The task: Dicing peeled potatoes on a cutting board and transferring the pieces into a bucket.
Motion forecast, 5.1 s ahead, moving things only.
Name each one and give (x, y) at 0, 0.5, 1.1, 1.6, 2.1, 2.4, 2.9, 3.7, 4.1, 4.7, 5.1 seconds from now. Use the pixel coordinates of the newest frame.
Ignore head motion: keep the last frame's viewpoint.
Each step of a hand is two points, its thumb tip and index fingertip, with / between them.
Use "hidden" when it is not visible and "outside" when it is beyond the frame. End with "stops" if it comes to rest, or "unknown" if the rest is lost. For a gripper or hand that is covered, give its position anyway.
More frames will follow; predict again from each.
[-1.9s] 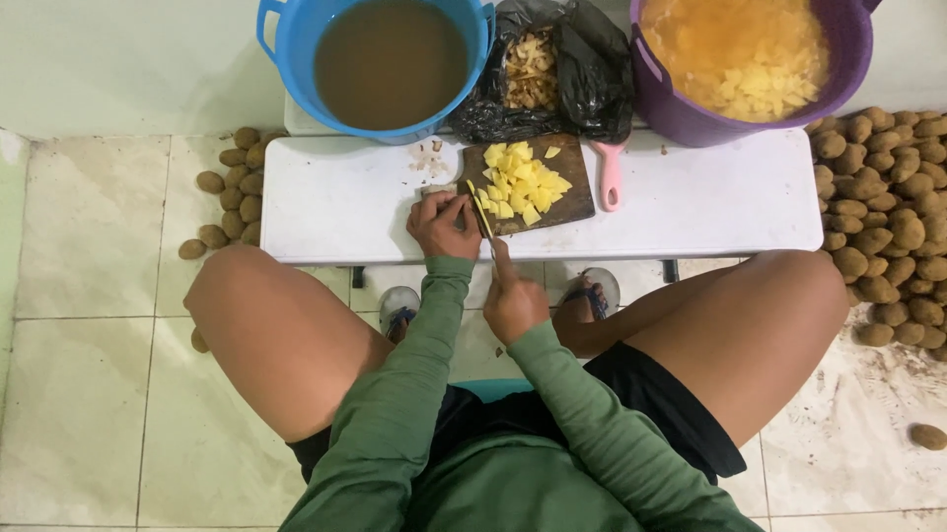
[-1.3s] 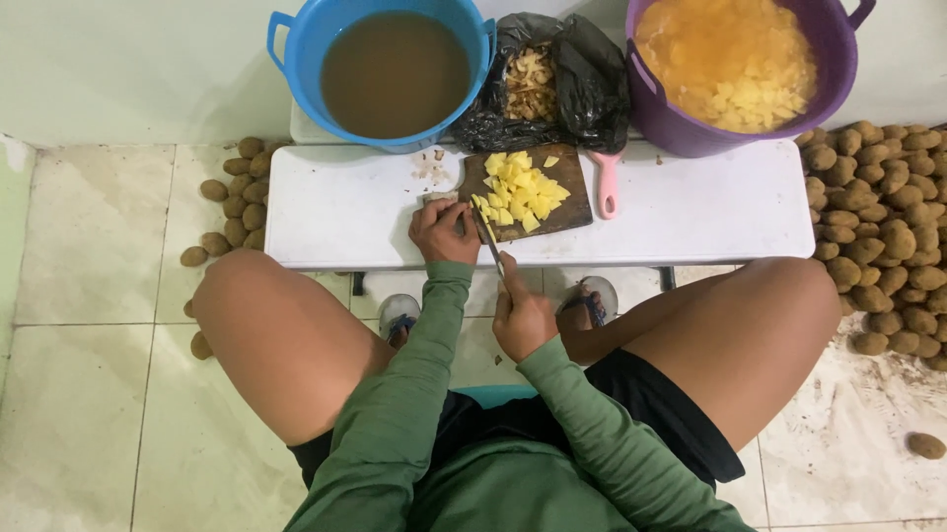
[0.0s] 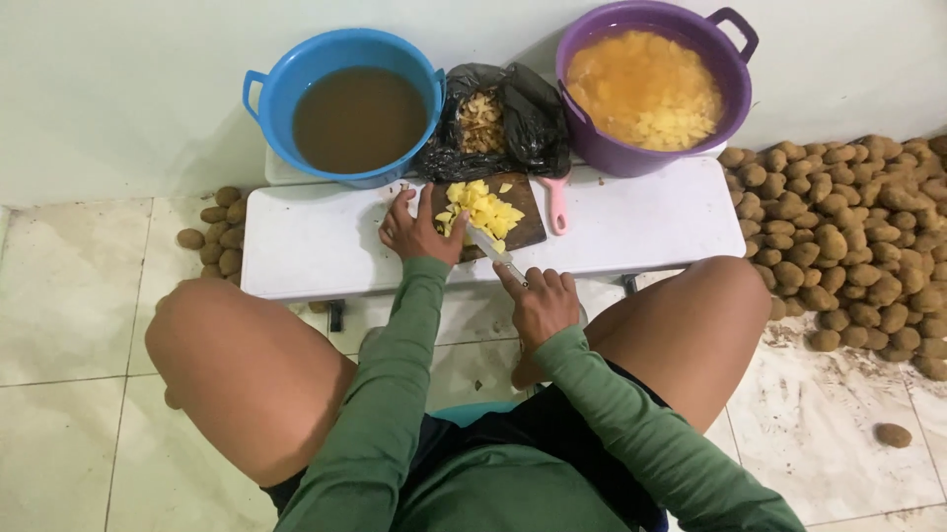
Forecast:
knife with metal handle: (496, 254) (502, 254) (546, 243) (563, 255) (559, 270) (559, 269) (593, 279) (625, 213) (678, 152) (645, 140) (670, 120)
wooden cutting board: (485, 217) (488, 218) (484, 219) (480, 226) (478, 238) (477, 243) (495, 240) (526, 215) (622, 105) (623, 111) (618, 112)
pile of diced potato pieces: (481, 211) (481, 211) (482, 216) (480, 226) (474, 239) (473, 246) (491, 245) (523, 216) (621, 99) (635, 97) (652, 80)
left hand: (467, 212)/(429, 186) (462, 218)/(421, 186) (432, 252)/(423, 219) (431, 265)/(424, 230) (454, 292)/(426, 274) (461, 303)/(441, 295) (473, 303)/(456, 291) (499, 279)/(479, 271) (596, 179)/(562, 171) (618, 151)/(591, 155) (621, 150)/(586, 154)
right hand: (525, 289)/(497, 269) (531, 282)/(506, 265) (558, 281)/(561, 251) (570, 289)/(573, 270) (531, 300)/(549, 324) (528, 299)/(519, 303) (591, 273)/(559, 254) (613, 238)/(591, 244) (679, 182)/(701, 182) (668, 148)/(681, 168) (675, 116)/(679, 145)

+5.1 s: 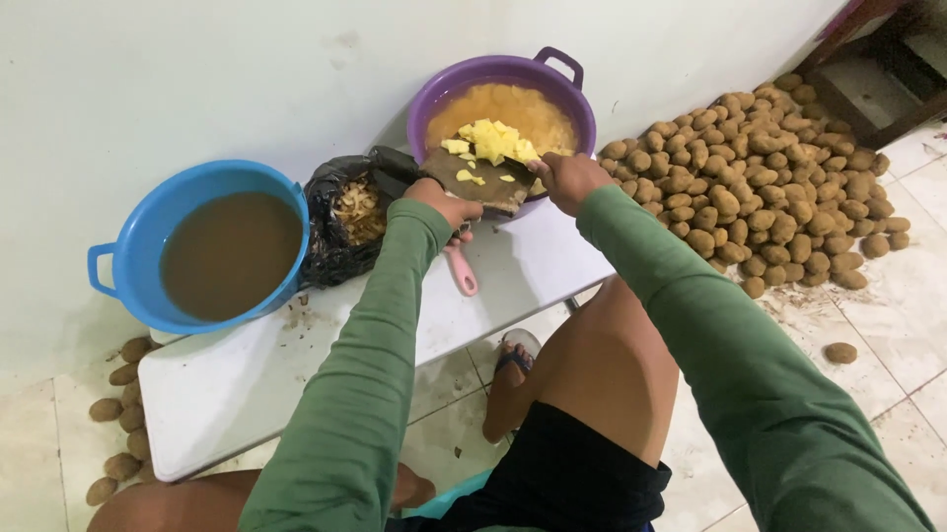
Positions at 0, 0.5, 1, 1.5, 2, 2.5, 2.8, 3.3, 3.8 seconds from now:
knife with metal handle: (530, 166) (540, 155) (494, 168) (527, 146) (519, 164) (541, 138) (521, 142) (593, 185) (529, 151)
wooden cutting board: (479, 173) (475, 172) (473, 173) (464, 168) (467, 174) (451, 173) (470, 160) (441, 149) (447, 161)
left hand: (489, 214)/(462, 224) (478, 207)/(460, 216) (482, 206)/(466, 216) (461, 202)/(449, 213) (463, 210)/(451, 219) (446, 215)/(408, 210) (465, 202)/(460, 209) (438, 191)/(428, 203) (444, 205)/(404, 202)
right hand: (531, 162)/(548, 183) (565, 145)/(575, 163) (519, 174)/(528, 179) (555, 141)/(555, 164) (533, 170)/(540, 173) (555, 162)/(563, 145) (547, 156)/(550, 160) (594, 193)/(594, 178) (553, 168)/(543, 154)

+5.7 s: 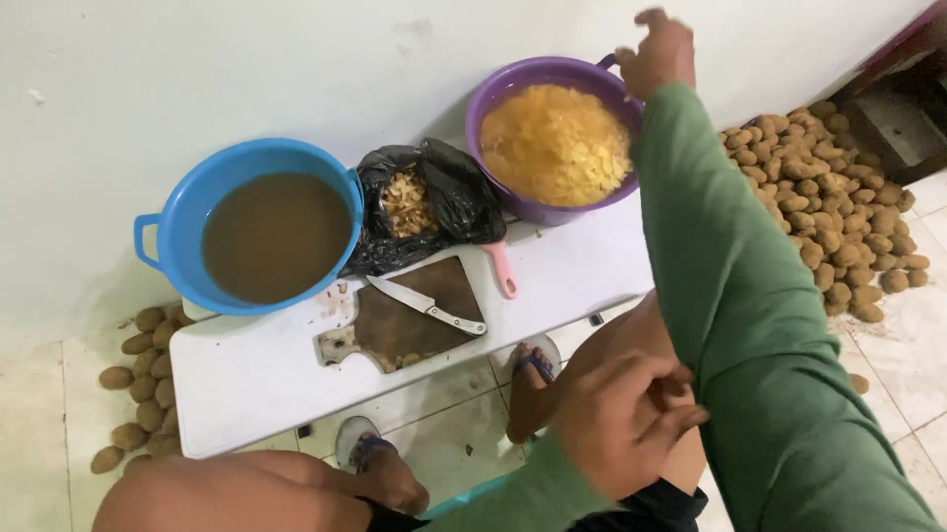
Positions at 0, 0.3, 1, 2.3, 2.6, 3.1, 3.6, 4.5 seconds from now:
left hand: (686, 406)/(678, 382) (708, 510)/(706, 527) (456, 373)/(458, 356) (448, 348)/(454, 328) (442, 351)/(450, 323) stops
right hand: (618, 50)/(630, 20) (601, 109)/(598, 110) (540, 164)/(549, 154) (590, 117)/(597, 124) (569, 136)/(577, 153) (554, 150)/(552, 160) (542, 137)/(544, 134) (560, 183)/(561, 191)

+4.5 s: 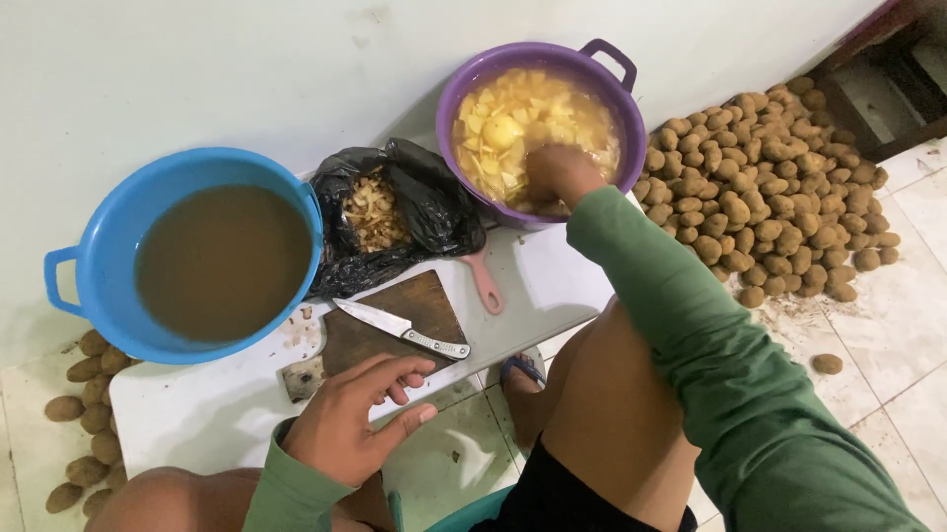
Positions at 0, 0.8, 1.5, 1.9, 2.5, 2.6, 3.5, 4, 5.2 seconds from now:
right hand: (547, 191)/(547, 199) (545, 137)/(558, 108) (540, 202)/(533, 212) (539, 203)/(545, 218) (552, 203)/(549, 190) (543, 197)/(549, 183) (560, 140)/(539, 114) (521, 148)/(501, 102) (516, 160)/(499, 122)

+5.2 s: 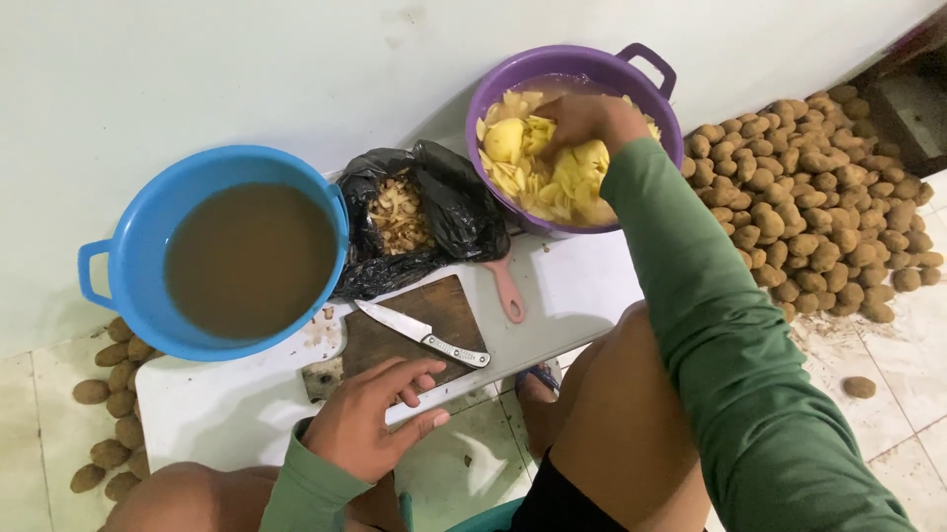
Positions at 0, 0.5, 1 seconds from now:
right hand: (546, 168)/(529, 127) (558, 161)/(574, 163) (562, 139)/(544, 85)

